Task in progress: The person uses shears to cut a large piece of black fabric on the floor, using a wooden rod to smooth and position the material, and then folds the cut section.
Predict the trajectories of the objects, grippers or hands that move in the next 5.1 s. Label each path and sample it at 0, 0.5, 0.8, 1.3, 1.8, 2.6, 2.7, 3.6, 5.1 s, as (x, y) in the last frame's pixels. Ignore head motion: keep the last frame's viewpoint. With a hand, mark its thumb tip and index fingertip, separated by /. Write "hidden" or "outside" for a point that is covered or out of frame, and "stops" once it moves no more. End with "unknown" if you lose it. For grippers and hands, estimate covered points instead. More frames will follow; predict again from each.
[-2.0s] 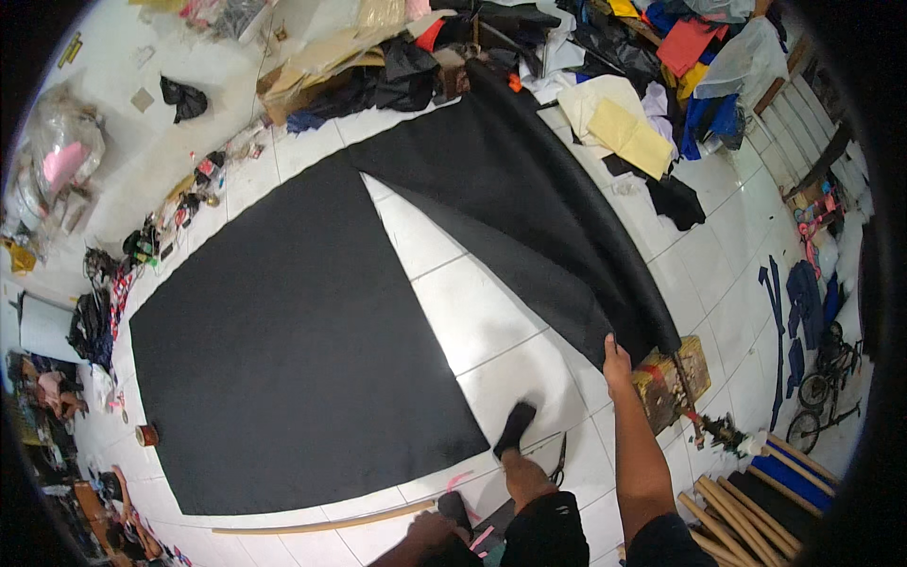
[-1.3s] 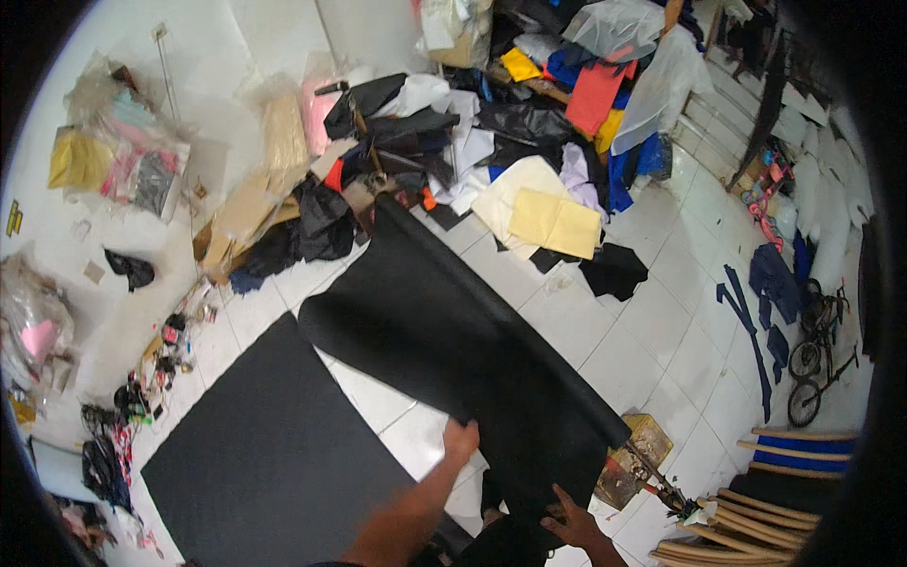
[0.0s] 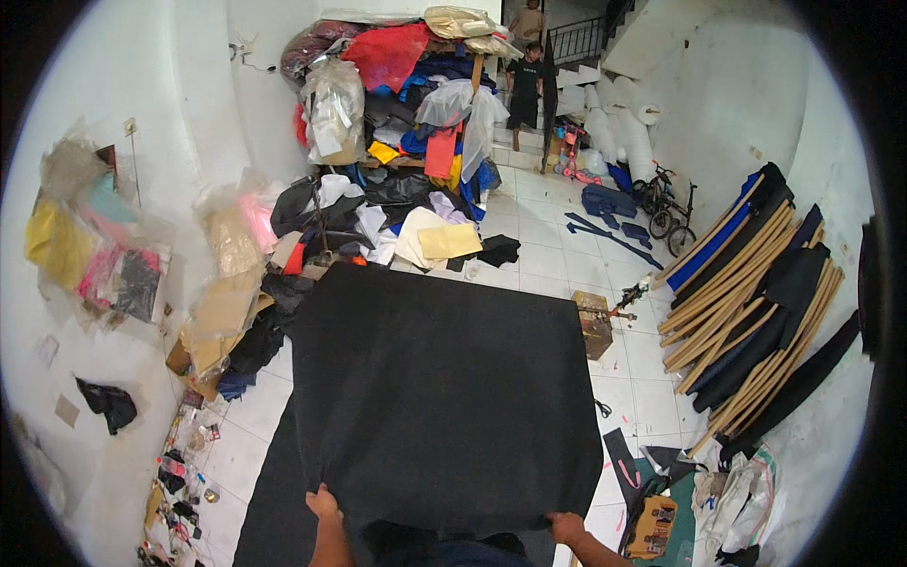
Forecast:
large black fabric sheet from a roll: (446, 397) (389, 511) outside outside outside hidden hidden outside outside
left hand: (324, 485)/(318, 483) outside outside outside unknown
right hand: (552, 530)/(548, 522) outside outside outside unknown

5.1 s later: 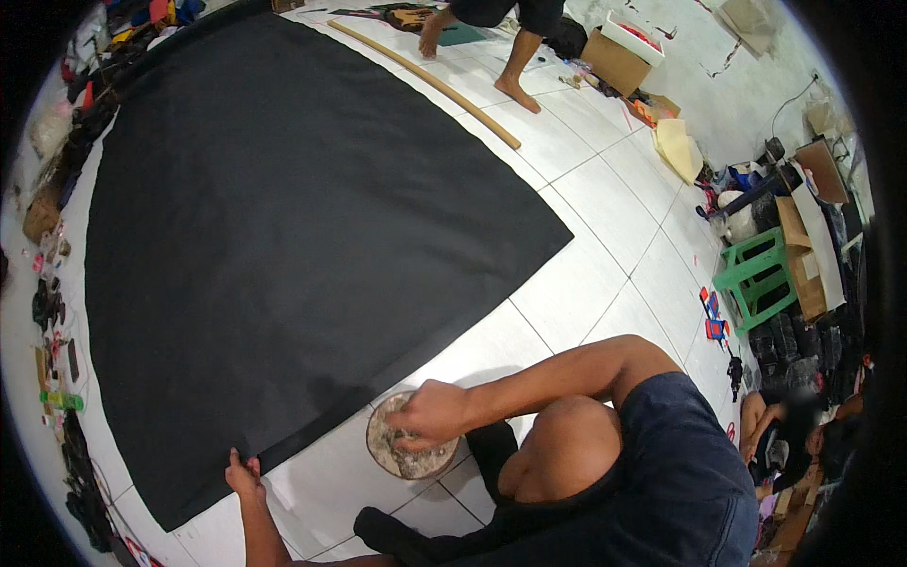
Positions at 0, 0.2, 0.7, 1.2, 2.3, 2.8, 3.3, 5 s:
large black fabric sheet from a roll: (291, 234) (291, 238) (308, 216) (311, 212) (297, 231) (256, 301) (234, 286) (216, 130)
round rusty metal weight: (411, 435) (415, 451) (419, 448) (419, 448) (419, 448) (419, 448) (418, 445) (361, 359)
left hand: (229, 447)/(238, 456) (231, 448)/(239, 455) (215, 460)/(223, 460) (224, 467)/(233, 468) (231, 474)/(239, 469) (235, 486)/(241, 491) (236, 474)/(242, 479) (109, 493)/(128, 486)
right hand: (402, 442)/(396, 419) (412, 468)/(398, 446) (491, 269)/(503, 270) (510, 272)/(513, 285) (526, 289)/(530, 280) (444, 345)/(446, 336) (436, 447)/(443, 425) (701, 471)/(691, 481)

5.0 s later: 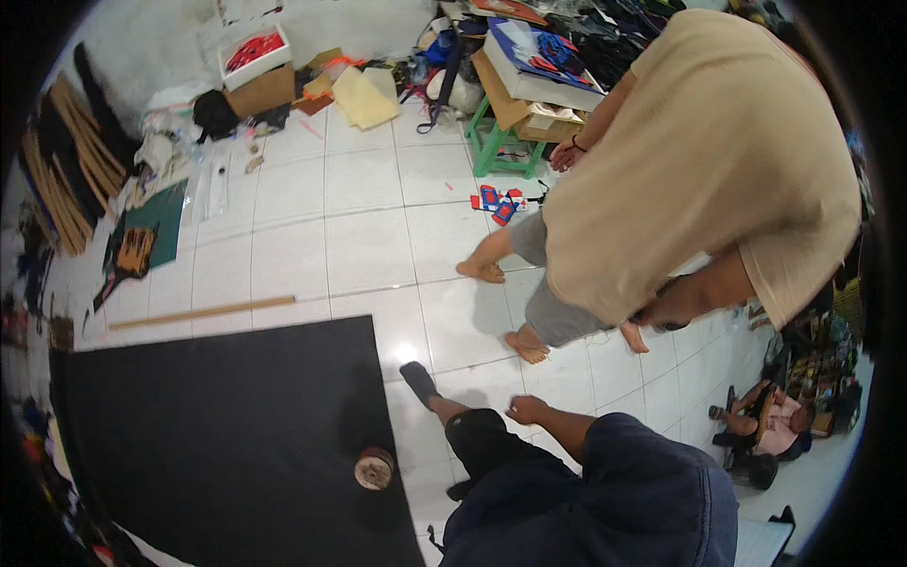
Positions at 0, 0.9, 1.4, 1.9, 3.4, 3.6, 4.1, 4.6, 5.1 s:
left hand: outside/(393, 565) (198, 389)/(203, 395) (132, 304)/(137, 311) (158, 315)/(165, 318) (49, 318)/(55, 320) (54, 293)/(57, 299) (72, 276)/(74, 279) (122, 334)/(128, 340) (130, 347)/(134, 356)
right hand: (505, 414)/(513, 409) (370, 279)/(383, 281) (339, 234)/(346, 239) (156, 101)/(160, 103) (48, 266)/(49, 272) (47, 278)/(49, 279) (53, 285)/(55, 284) (88, 338)/(88, 343) (90, 341)/(91, 345)

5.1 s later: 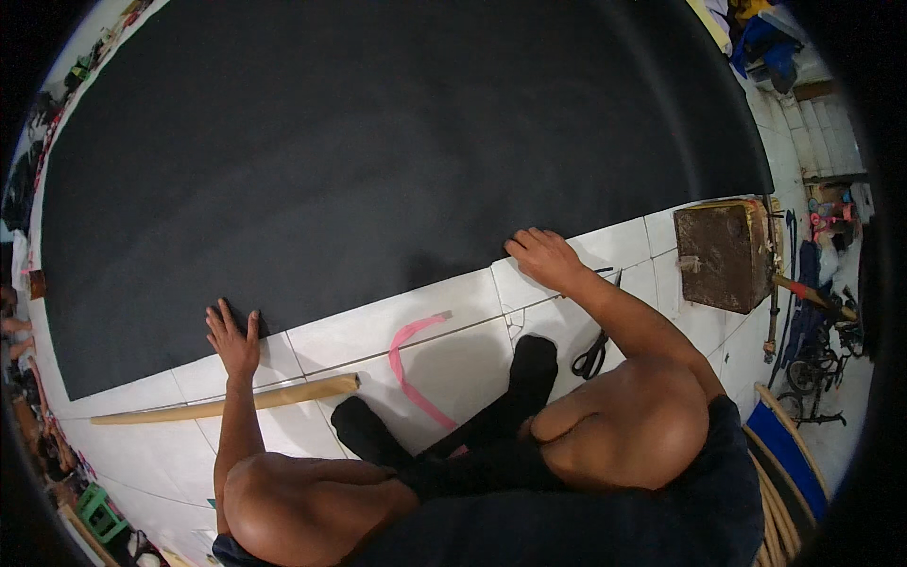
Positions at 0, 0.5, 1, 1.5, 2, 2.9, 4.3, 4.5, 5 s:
long wooden rod: (213, 408) (213, 408) (213, 408) (213, 408) (198, 377) (199, 236) (164, 165) (140, 296) (170, 407)
left hand: (252, 315)/(218, 302) (262, 318)/(223, 303) (281, 320)/(237, 300) (244, 328)/(214, 326) (211, 365)/(207, 381) (220, 290)/(193, 298) (241, 320)/(211, 327) (239, 325)/(212, 329) (230, 371)/(219, 395)
right hand: (523, 256)/(514, 246) (520, 264)/(518, 259) (533, 263)/(530, 257) (491, 301)/(482, 262) (485, 269)/(477, 244) (298, 262)/(280, 238) (310, 216)/(298, 186) (278, 294)/(254, 276) (301, 384)/(273, 371)

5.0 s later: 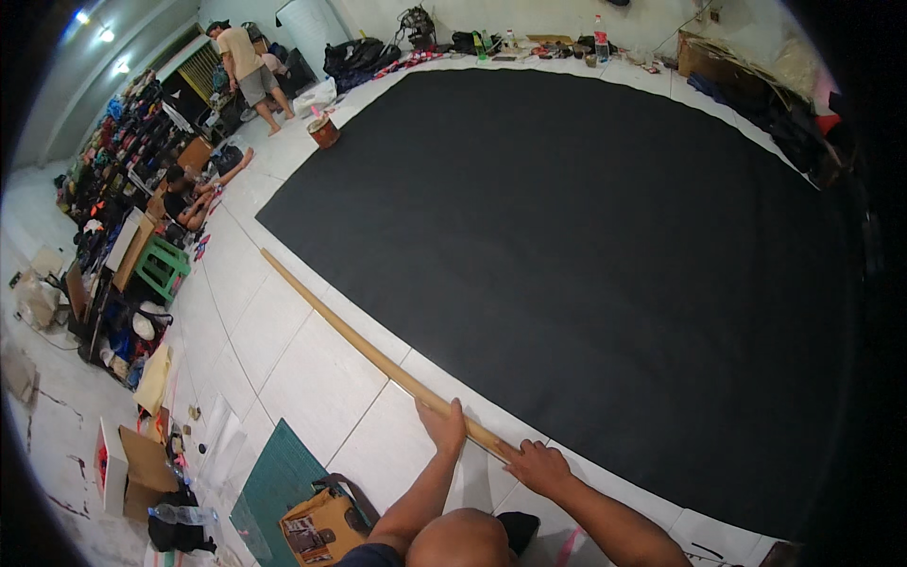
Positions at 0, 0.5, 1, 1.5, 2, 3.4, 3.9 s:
long wooden rod: (383, 363) (424, 403) stops
left hand: (456, 401)/(417, 399) (446, 455)/(437, 442) outside (508, 548)/(504, 541) (520, 524)/(518, 527) (663, 500)/(676, 489) (672, 502)/(674, 498)
right hand: (510, 470)/(500, 443) (713, 458)/(714, 435) (651, 464)/(652, 438) (626, 453)/(624, 422) (626, 452)/(625, 423) outside outside

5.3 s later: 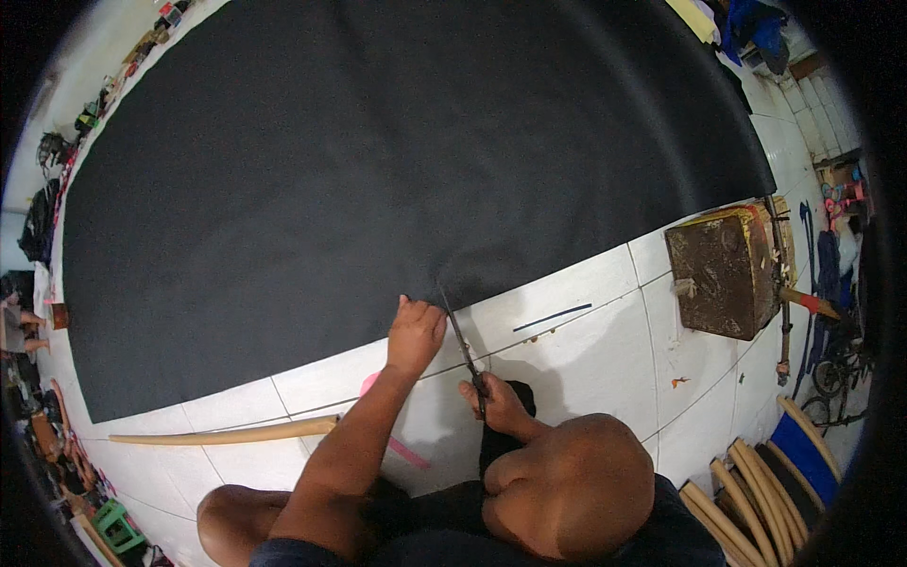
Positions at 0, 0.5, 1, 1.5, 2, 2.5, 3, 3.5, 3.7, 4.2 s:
black-handled shears: (466, 352) (452, 318) (436, 275) (405, 193) (370, 109) (362, 82) (370, 98) (354, 55) (345, 34) (344, 29)
left hand: (440, 318)/(438, 315) (438, 323)/(438, 318) (444, 351)/(437, 323) (448, 363)/(441, 328) (447, 370)/(441, 336) (360, 149)/(337, 126) (362, 146)/(333, 129) (366, 160)/(338, 143) (369, 164)/(340, 150) (314, 46)/(301, 43)
right hand: (460, 386)/(473, 396) (446, 349)/(464, 364) (432, 304)/(450, 323) (396, 212)/(416, 241) (358, 117)/(376, 145) (351, 92)/(368, 116) (358, 109)/(376, 127) (340, 63)/(355, 75) (333, 39)/(349, 51) (332, 35)/(348, 46)

